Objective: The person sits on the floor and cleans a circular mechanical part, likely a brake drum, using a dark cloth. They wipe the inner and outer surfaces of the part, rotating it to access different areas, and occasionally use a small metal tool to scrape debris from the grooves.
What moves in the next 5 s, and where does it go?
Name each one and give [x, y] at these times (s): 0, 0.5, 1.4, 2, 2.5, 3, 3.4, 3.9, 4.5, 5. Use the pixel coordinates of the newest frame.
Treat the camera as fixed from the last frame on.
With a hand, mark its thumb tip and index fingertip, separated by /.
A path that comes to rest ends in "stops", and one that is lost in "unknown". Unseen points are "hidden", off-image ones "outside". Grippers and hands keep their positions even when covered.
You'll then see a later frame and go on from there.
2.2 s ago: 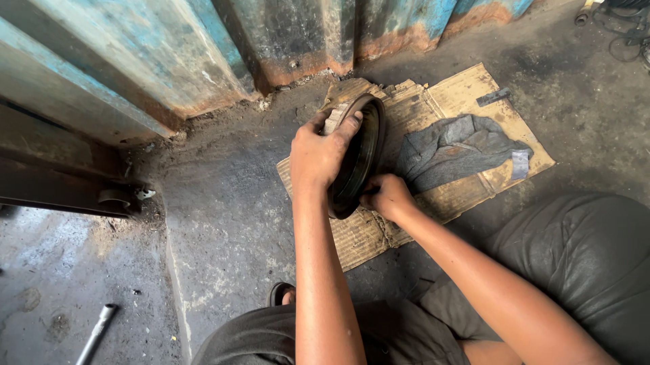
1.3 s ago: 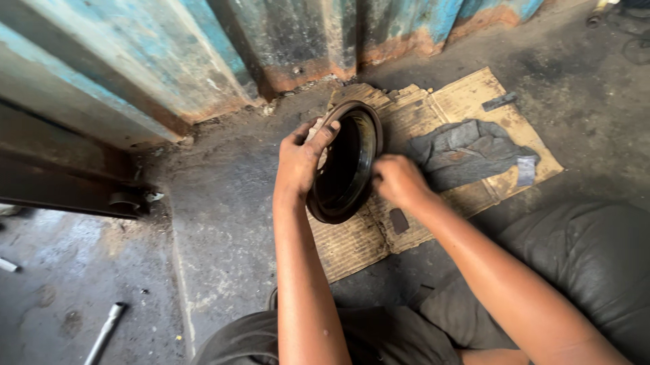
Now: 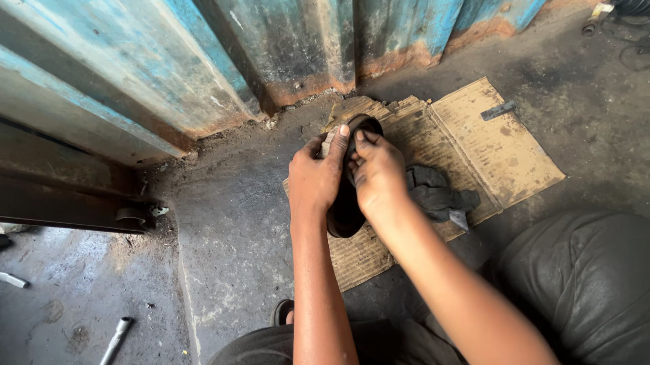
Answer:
round metal brake drum: [348, 174] [345, 175] [350, 172] [382, 169] [402, 186] [427, 200] [378, 216] [362, 201] [362, 194] [360, 194]
dark gray cloth: [432, 195] [419, 196] [425, 194] [446, 215] [428, 222] hidden hidden hidden [476, 155] [482, 134]
small dark sandpaper piece: [403, 234] [403, 234] [403, 234] [403, 234] [403, 234] [403, 234] [403, 234] [403, 234] [403, 234] [420, 192]
left hand: [346, 127]/[316, 139] [346, 126]/[318, 138] [371, 148]/[324, 141] [403, 172]/[356, 145] [417, 198]/[384, 151] [439, 209]/[401, 158] [395, 222]/[349, 172] [367, 201]/[332, 158] [359, 183]/[331, 155] [326, 159]/[337, 152]
right hand: [359, 139]/[357, 135] [359, 142]/[359, 138] [365, 141]/[371, 143] [417, 134]/[404, 132] [408, 175]/[410, 170] [514, 344]/[501, 337] [482, 354]/[472, 331] [453, 287]/[452, 261] [480, 152]/[483, 132] [419, 244]/[392, 234]

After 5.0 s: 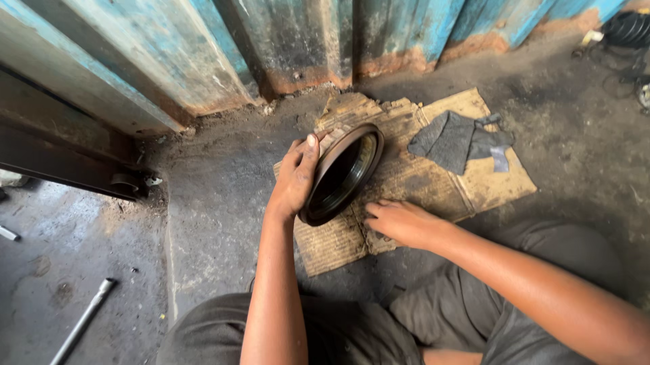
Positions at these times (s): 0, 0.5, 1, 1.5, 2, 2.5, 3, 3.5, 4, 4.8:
round metal brake drum: [340, 174] [342, 177] [342, 158] [351, 156] [351, 154] [360, 151] stops
small dark sandpaper piece: [398, 185] [420, 140] [374, 149] [381, 144] [389, 139] [396, 134] [404, 125] [411, 117] [390, 130] [391, 125]
left hand: [313, 139]/[326, 136] [330, 143]/[334, 136] [325, 129]/[332, 139] [355, 139]/[341, 130] [355, 139]/[346, 130] [358, 139]/[348, 130] [353, 136]/[343, 127] stops
right hand: [390, 231]/[367, 219] [418, 145]/[407, 131] [380, 147]/[369, 131] [384, 145]/[365, 130] [384, 142]/[373, 136] [403, 123]/[387, 121] [398, 130]/[381, 126] [411, 111]/[408, 99] [395, 121]/[379, 123] [394, 123]/[384, 118]

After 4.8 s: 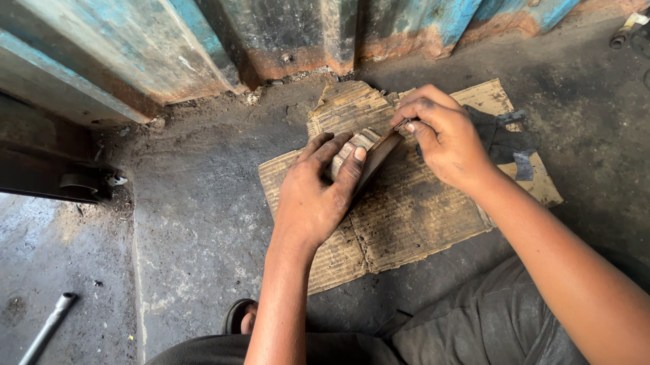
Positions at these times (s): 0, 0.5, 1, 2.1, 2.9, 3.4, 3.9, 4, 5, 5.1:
small dark sandpaper piece: [403, 125] [396, 134] [407, 133] [406, 131] hidden hidden hidden hidden [413, 137] [414, 137]
right hand: [410, 126]/[398, 120] [414, 126]/[397, 125] [420, 125]/[405, 123] [418, 130]/[407, 122] [409, 156]/[389, 144] [421, 147]/[401, 132] [421, 148]/[406, 130] [413, 162]/[396, 148] [417, 144]/[417, 129] [415, 148]/[414, 130]

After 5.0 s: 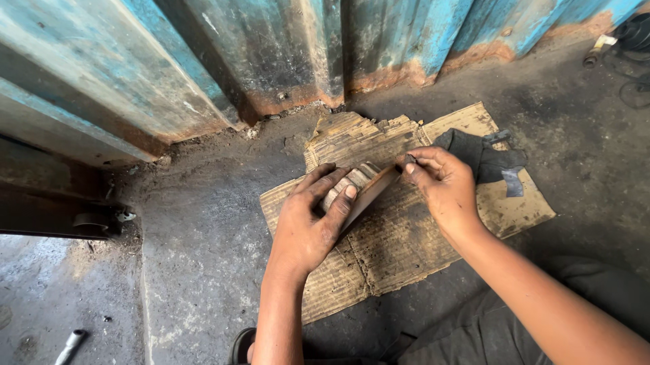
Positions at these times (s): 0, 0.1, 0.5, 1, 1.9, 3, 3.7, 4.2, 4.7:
small dark sandpaper piece: [403, 162] [405, 162] [417, 156] [401, 163] [385, 175] [389, 151] [394, 157] [383, 157] [387, 156]
left hand: [353, 192]/[345, 168] [351, 189]/[343, 169] [350, 189]/[342, 169] [346, 185]/[338, 167] [347, 185]/[337, 165] [340, 182]/[331, 164] [343, 185]/[333, 165] [331, 176]/[333, 168] [357, 193]/[334, 163]
right hand: [408, 169]/[406, 155] [406, 173]/[404, 156] [415, 163]/[415, 142] [409, 166]/[401, 155] [396, 174]/[382, 162] [405, 159]/[390, 142] [397, 166]/[387, 148] [389, 159]/[382, 151] [402, 162]/[386, 147]

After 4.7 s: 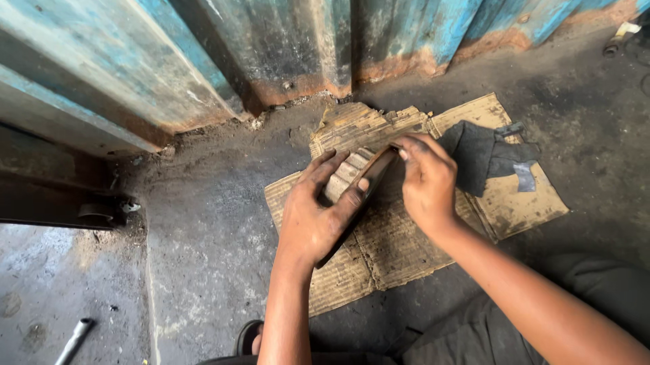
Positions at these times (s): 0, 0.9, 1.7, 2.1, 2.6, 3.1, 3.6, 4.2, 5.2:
left hand: [365, 186]/[342, 155] [337, 178]/[342, 159] [344, 185]/[346, 156] [344, 183]/[344, 156] [346, 184]/[343, 156] [346, 179]/[339, 160] [350, 182]/[344, 157] [353, 182]/[346, 157] [329, 178]/[346, 158]
right hand: [412, 155]/[396, 139] [402, 169]/[390, 156] [409, 159]/[391, 144] [402, 175]/[389, 164] [400, 153]/[389, 141] [397, 154]/[386, 142] [390, 170]/[380, 166] [397, 165]/[390, 161] [383, 196]/[369, 189]

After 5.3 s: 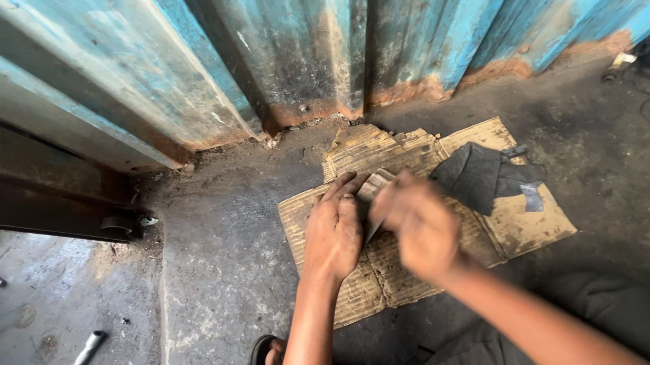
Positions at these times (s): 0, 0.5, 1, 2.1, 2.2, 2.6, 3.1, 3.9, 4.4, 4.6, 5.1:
round metal brake drum: [370, 205] [366, 212] [361, 205] [384, 204] [385, 206] [380, 209] [388, 208] [386, 202] [384, 203] [386, 200] [392, 202]
left hand: [346, 192]/[360, 176] [348, 187]/[357, 169] [337, 177]/[346, 160] [383, 169]/[380, 162] [384, 171]/[384, 161] [382, 173]/[380, 164] [382, 170]/[385, 167] [374, 165]/[377, 168] [373, 162]/[382, 159] [376, 160]/[380, 163] [384, 168]/[389, 162]
right hand: [393, 200]/[380, 198] [400, 185]/[391, 179] [402, 174]/[397, 171] [424, 172]/[414, 166] [429, 158]/[420, 159] [417, 186]/[403, 187] [417, 180]/[410, 182] [431, 162]/[426, 162] [421, 178]/[416, 183] [436, 156]/[427, 159] [412, 188]/[413, 190]

